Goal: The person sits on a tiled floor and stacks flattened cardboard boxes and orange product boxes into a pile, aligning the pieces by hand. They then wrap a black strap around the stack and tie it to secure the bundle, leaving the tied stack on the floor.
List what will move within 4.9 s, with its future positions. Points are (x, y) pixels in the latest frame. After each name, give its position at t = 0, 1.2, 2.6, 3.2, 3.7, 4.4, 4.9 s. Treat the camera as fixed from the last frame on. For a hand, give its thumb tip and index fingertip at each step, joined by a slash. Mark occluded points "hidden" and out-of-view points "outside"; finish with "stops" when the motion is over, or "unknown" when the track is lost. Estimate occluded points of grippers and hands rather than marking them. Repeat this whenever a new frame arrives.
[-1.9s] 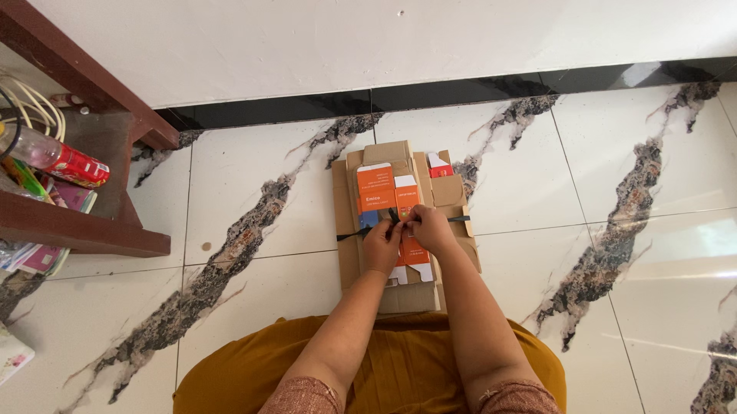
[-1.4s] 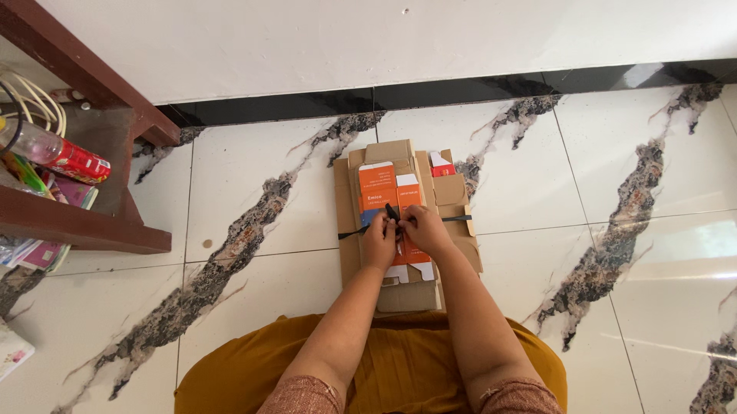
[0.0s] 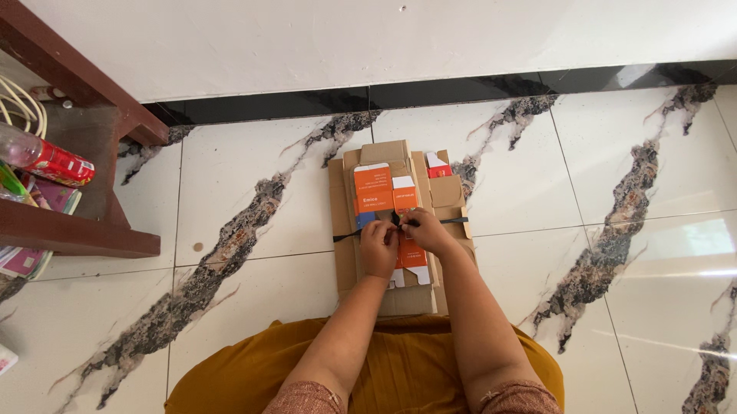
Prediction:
bundle of flattened cardboard boxes with black strap: (398, 227) (399, 226) (388, 215) (421, 217) (421, 227) (356, 228) (357, 234)
left hand: (394, 230)/(392, 226) (396, 236)/(391, 237) (338, 210)/(319, 215) (374, 220)/(381, 213) (378, 240)/(391, 238) (327, 225)/(345, 214) (325, 227)/(350, 212)
right hand: (403, 227)/(403, 225) (412, 211)/(421, 211) (449, 192)/(456, 192) (439, 208)/(448, 208) (421, 210)/(434, 205) (360, 293)/(352, 268) (389, 251)/(391, 227)

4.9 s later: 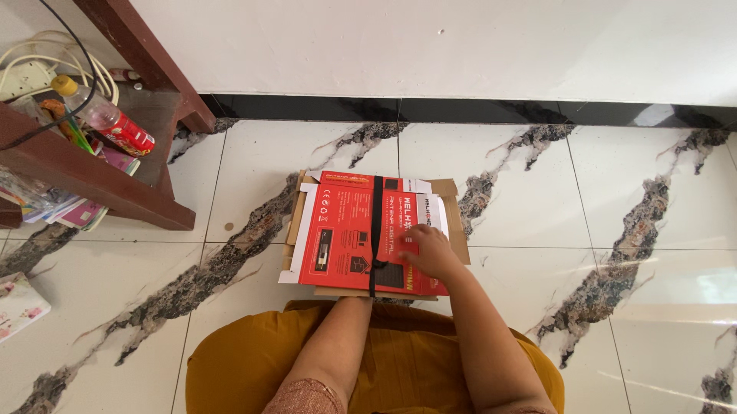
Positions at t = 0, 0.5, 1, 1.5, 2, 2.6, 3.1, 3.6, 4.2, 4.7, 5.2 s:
bundle of flattened cardboard boxes with black strap: (373, 233) (370, 212) (361, 199) (380, 172) (408, 189) (426, 223) (427, 208) (608, 160) (585, 242) (608, 259) (608, 255)
left hand: (345, 222)/(370, 212) (334, 225)/(357, 203) (346, 204)/(334, 195) (358, 215)/(351, 195) (364, 224)/(360, 201) (361, 232)/(370, 213) (357, 208)/(355, 193) (393, 275)/(369, 229) (385, 272)/(367, 232) (380, 270)/(365, 232) (372, 274)/(363, 231)
right hand: (401, 254)/(405, 231) (434, 224)/(462, 219) (420, 220)/(418, 227) (434, 217)/(440, 216) (468, 214)/(481, 210) (484, 232)/(486, 218) (492, 221)/(498, 206) (588, 221)/(626, 201) (541, 258)/(560, 218) (556, 264)/(581, 241) (584, 268)/(649, 265)

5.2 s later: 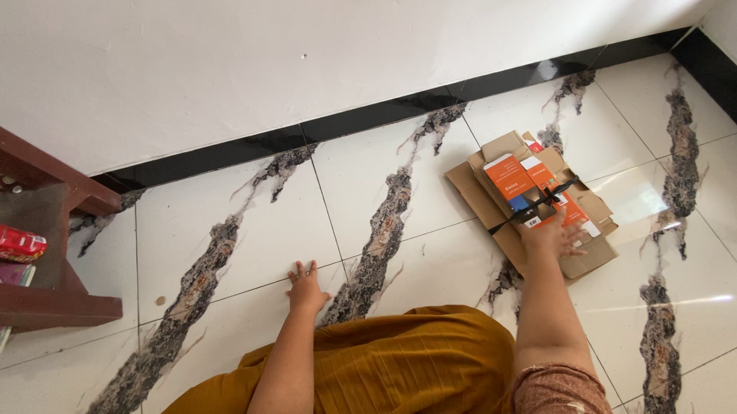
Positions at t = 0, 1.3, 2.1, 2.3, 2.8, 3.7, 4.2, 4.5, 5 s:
bundle of flattened cardboard boxes with black strap: (533, 206) (445, 218) (355, 241) (350, 240) stops
left hand: (333, 296)/(313, 257) (349, 293)/(348, 285) (327, 295)/(311, 274) (315, 298)/(292, 266) (319, 269)/(294, 270) (333, 274)/(297, 256) (340, 272)/(310, 244) (339, 273)/(310, 247) (328, 266)/(290, 259)
right hand: (517, 224)/(567, 204) (440, 259)/(450, 224) (351, 293)/(361, 262) (372, 254)/(386, 234) (368, 256)/(393, 245) (368, 258)/(380, 245) (375, 256)/(375, 233) (376, 258)/(376, 235) (396, 243)/(419, 230)

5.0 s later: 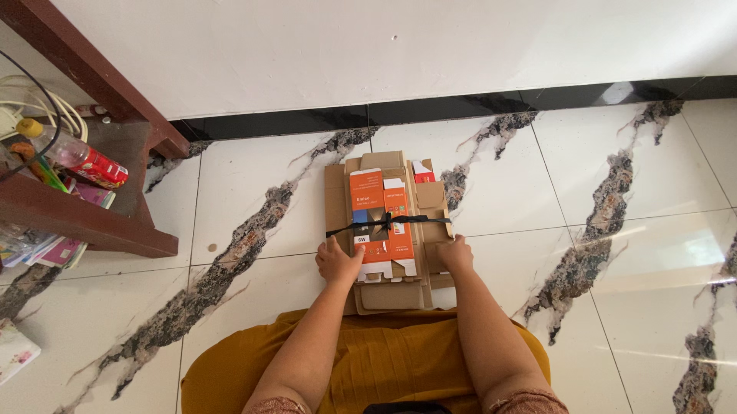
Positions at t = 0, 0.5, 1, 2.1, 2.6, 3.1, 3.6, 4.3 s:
bundle of flattened cardboard boxes with black strap: (386, 230) (389, 234) (393, 211) (421, 224) (437, 217) (498, 214) (532, 218) (535, 217)
left hand: (364, 248)/(329, 234) (360, 238)/(330, 242) (361, 230)/(336, 223) (386, 245)/(363, 230) (390, 252)/(383, 236) (374, 286)/(364, 254) stops
right hand: (435, 240)/(460, 231) (434, 239)/(454, 238) (446, 222)/(465, 216) (424, 230)/(447, 202) (410, 247)/(407, 216) (472, 239)/(468, 206) (512, 248)/(504, 207) (510, 236)/(529, 211)

